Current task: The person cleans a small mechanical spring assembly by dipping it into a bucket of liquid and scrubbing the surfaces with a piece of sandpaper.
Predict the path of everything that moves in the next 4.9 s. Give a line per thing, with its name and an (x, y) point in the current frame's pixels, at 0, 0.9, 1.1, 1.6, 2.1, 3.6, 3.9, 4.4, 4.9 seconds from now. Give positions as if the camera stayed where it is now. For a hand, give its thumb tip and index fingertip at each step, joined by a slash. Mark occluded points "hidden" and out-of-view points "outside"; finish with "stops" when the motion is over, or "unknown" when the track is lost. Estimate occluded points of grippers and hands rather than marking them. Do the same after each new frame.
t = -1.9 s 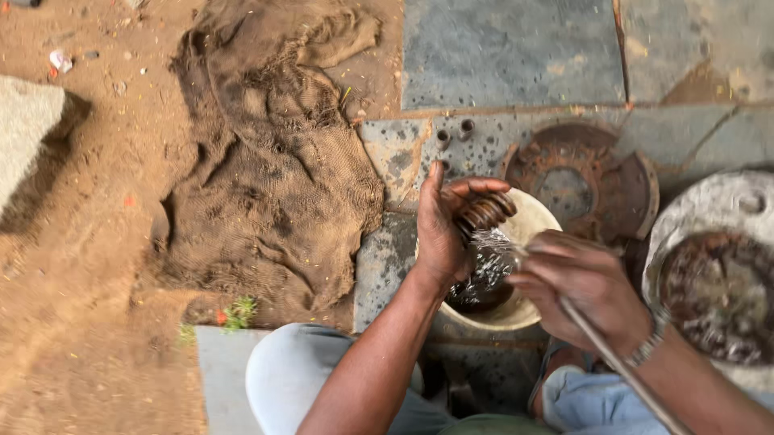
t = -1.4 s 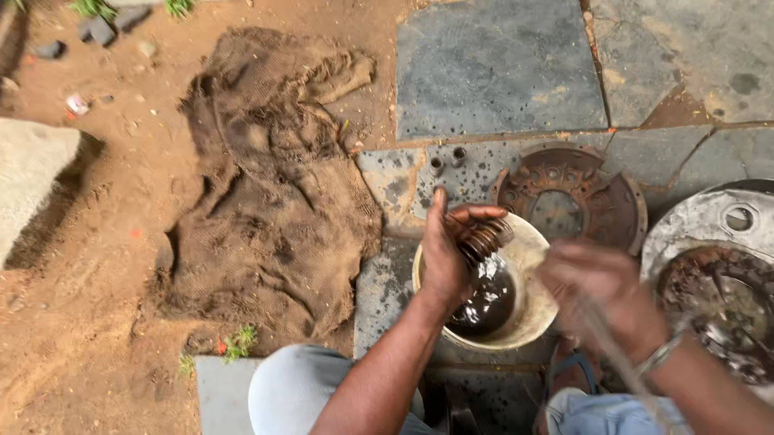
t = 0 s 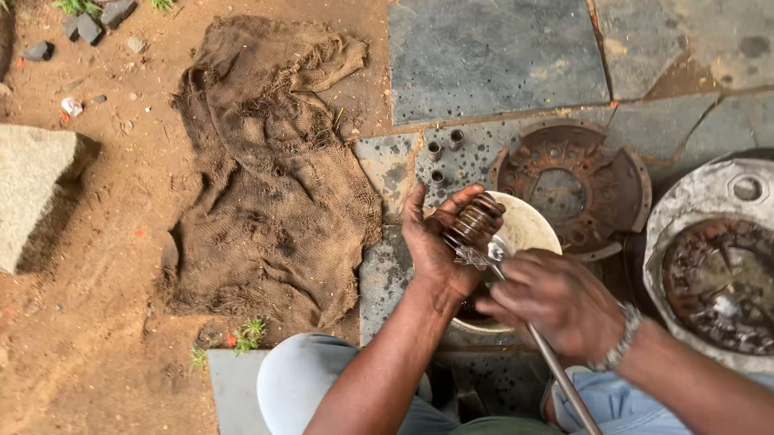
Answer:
metal coil spring: (473, 222) (464, 231) (459, 230) (492, 221) (481, 220) (466, 223) (472, 223) (511, 214) (503, 234)
long-handled wire brush: (539, 341) (561, 336) (585, 327) (557, 344) (556, 271) (542, 243) (539, 246) (575, 206) (560, 232)
left hand: (415, 193)/(475, 195) (411, 208)/(470, 203) (401, 204)/(465, 204) (427, 185)/(501, 191) (415, 189)/(490, 190) (406, 202)/(458, 190) (406, 201)/(448, 200) (496, 210)/(510, 185) (460, 196)/(509, 198)
right hand: (499, 311)/(517, 304) (526, 275)/(517, 275) (547, 281)/(556, 266) (540, 312)/(532, 275) (528, 266)/(536, 275) (537, 241)/(525, 235) (532, 248)/(522, 238) (571, 211)/(566, 198) (561, 236)/(557, 225)

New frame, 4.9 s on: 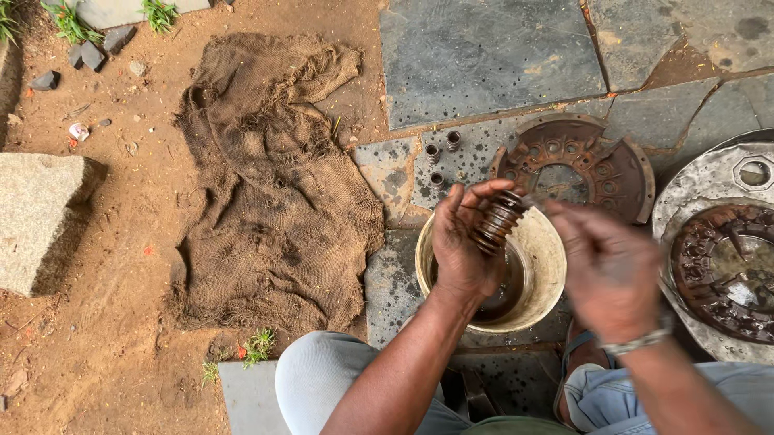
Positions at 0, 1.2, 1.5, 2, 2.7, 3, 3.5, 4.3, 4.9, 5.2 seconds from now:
metal coil spring: (498, 221) (477, 194) (473, 210) (467, 214) (454, 210) (454, 199) (466, 214) (473, 226) (468, 222) (467, 222)
long-handled wire brush: (556, 215) (555, 228) (545, 230) (552, 206) (510, 294) (478, 291) (578, 263) (556, 253) (559, 242) (552, 237)
left hand: (452, 187)/(503, 184) (424, 173)/(472, 152) (413, 186)/(473, 172) (404, 181)/(464, 178) (399, 174)/(450, 170) (393, 163)/(444, 157) (412, 166)/(478, 174) (435, 179)/(490, 188) (423, 175)/(478, 186) (421, 176)/(480, 186)
right hand: (557, 218)/(553, 208) (545, 230)/(538, 212) (507, 221)/(500, 207) (550, 214)/(539, 209) (480, 280)/(477, 265) (463, 280)/(455, 265) (519, 238)/(516, 222) (524, 237)/(523, 218) (551, 249)/(547, 240) (535, 237)/(531, 234)

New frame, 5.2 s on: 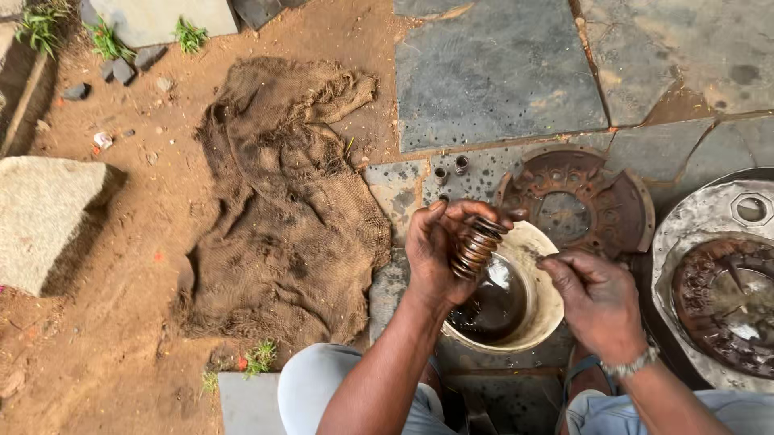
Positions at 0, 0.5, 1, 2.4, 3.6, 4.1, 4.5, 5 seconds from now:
metal coil spring: (476, 248) (485, 242) (479, 236) (472, 229) hidden (493, 247) (514, 241) (485, 240)
long-handled wire brush: (556, 267) (544, 283) (575, 272) (558, 268) hidden (684, 253) (607, 241) (579, 262)
left hand: (435, 202)/(490, 215) (443, 201)/(488, 208) (437, 188)/(490, 205) (426, 187)/(484, 197) (508, 270)/(499, 260) (487, 260)/(482, 250) (500, 255)/(489, 230) (466, 211)/(493, 212)
right hand: (540, 266)/(536, 263) (517, 275)/(515, 270) (537, 289)/(533, 275) (534, 276)/(532, 293) (635, 323)/(629, 330) (672, 260)/(667, 248) (595, 246)/(604, 248) (538, 256)/(532, 240)

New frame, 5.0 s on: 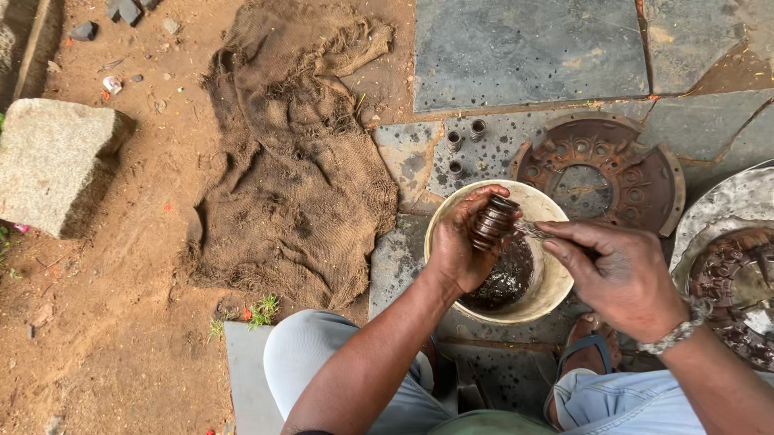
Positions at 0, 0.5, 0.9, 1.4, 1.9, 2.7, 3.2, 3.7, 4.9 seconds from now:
metal coil spring: (493, 222) (490, 201) (492, 204) (480, 198) (496, 205) (507, 224) (497, 207) (493, 193) (478, 179)
long-handled wire brush: (595, 256) (568, 247) (585, 262) (573, 254) (559, 247) (560, 226) (593, 272) (593, 274) (587, 277)
left hand: (476, 189)/(505, 192) (436, 164)/(494, 175) (432, 157)/(502, 172) (420, 154)/(488, 161) (456, 175)/(513, 184) (458, 172)/(516, 182) (454, 156)/(510, 163) (472, 178)/(495, 146) (453, 164)/(450, 137)
right hand: (550, 246)/(545, 228) (533, 235)/(540, 238) (526, 241)/(535, 244) (531, 246)/(529, 254) (542, 249)/(545, 275) (545, 220)/(544, 203) (547, 231)/(549, 212) (539, 230)/(543, 229) (527, 227)/(543, 249)

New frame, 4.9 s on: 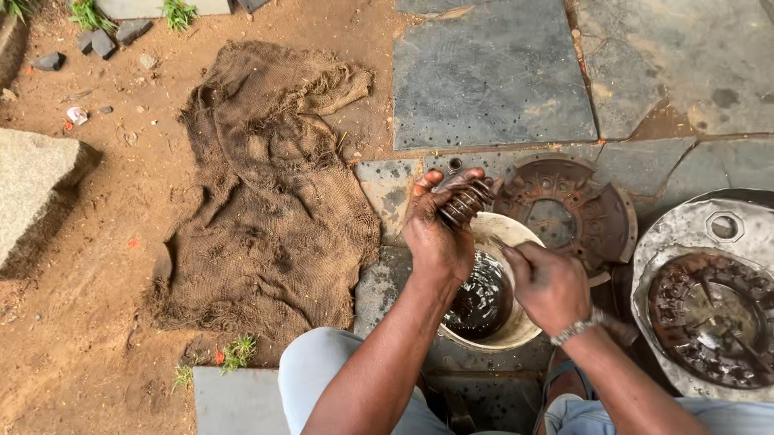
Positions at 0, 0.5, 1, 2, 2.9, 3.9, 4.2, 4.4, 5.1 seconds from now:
metal coil spring: (466, 202) (486, 217) (512, 218) (479, 218) (476, 206) (485, 224) (480, 220) (485, 239) (482, 222)
long-handled wire brush: (559, 286) (562, 281) (550, 285) (610, 328) (554, 273) (571, 272) (565, 319) (579, 297) (603, 250)
left hand: (444, 190)/(441, 167) (465, 199)/(469, 175) (503, 186)/(506, 158) (433, 184)/(459, 167) (433, 178)/(455, 164) (443, 185)/(469, 182) (428, 178)/(457, 169) (436, 200)/(469, 178) (467, 197)/(478, 196)
right hand: (506, 246)/(520, 265) (515, 245)/(516, 252) (543, 261)/(539, 259) (515, 267)/(512, 267) (530, 253)/(529, 256) (518, 243)/(511, 257) (520, 278)/(520, 284) (530, 263)/(525, 273) (588, 284)/(591, 282)

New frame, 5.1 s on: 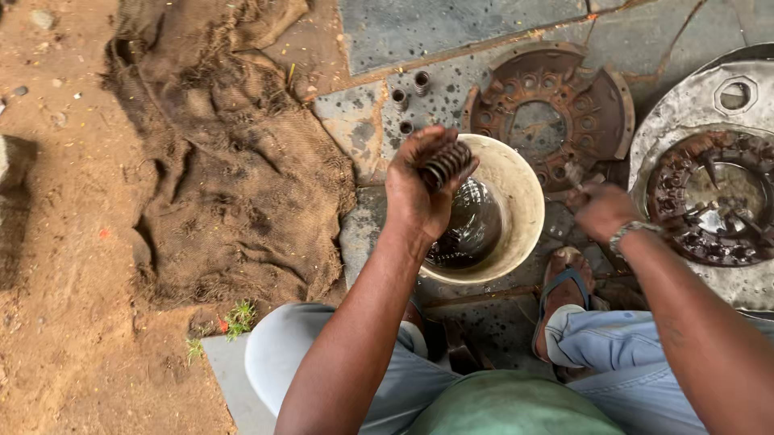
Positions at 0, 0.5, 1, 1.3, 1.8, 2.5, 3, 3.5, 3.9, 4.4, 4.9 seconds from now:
metal coil spring: (444, 166) (439, 189) (447, 184) (422, 175) (437, 195) (468, 174) (449, 166) (465, 153) (458, 154) (475, 176) (453, 157)
long-handled wire brush: (584, 187) (562, 158) (562, 158) hidden hidden hidden hidden hidden hidden hidden hidden
reddish piece of sandpaper: hidden hidden (537, 298) (512, 265) (474, 215) (520, 189) (482, 158) (524, 126) (502, 160) hidden hidden
left hand: (423, 139)/(436, 134) (433, 161)/(444, 174) (435, 148)/(445, 165) (437, 161)/(435, 169) (457, 202)/(441, 189) (505, 187)/(486, 161) (485, 173)/(473, 153) (491, 170)/(463, 128) (422, 128)/(470, 112) (428, 123)/(488, 141) (377, 113)/(461, 100)
right hand: (578, 199)/(581, 195) (516, 251)/(520, 242) (551, 304)/(570, 308) (478, 203)/(478, 197) (472, 211)/(465, 208) (511, 172)/(502, 176) (484, 155)/(483, 150) (512, 132)/(506, 127) (494, 164)/(493, 147) (485, 151)/(479, 139) (496, 186)/(493, 178)

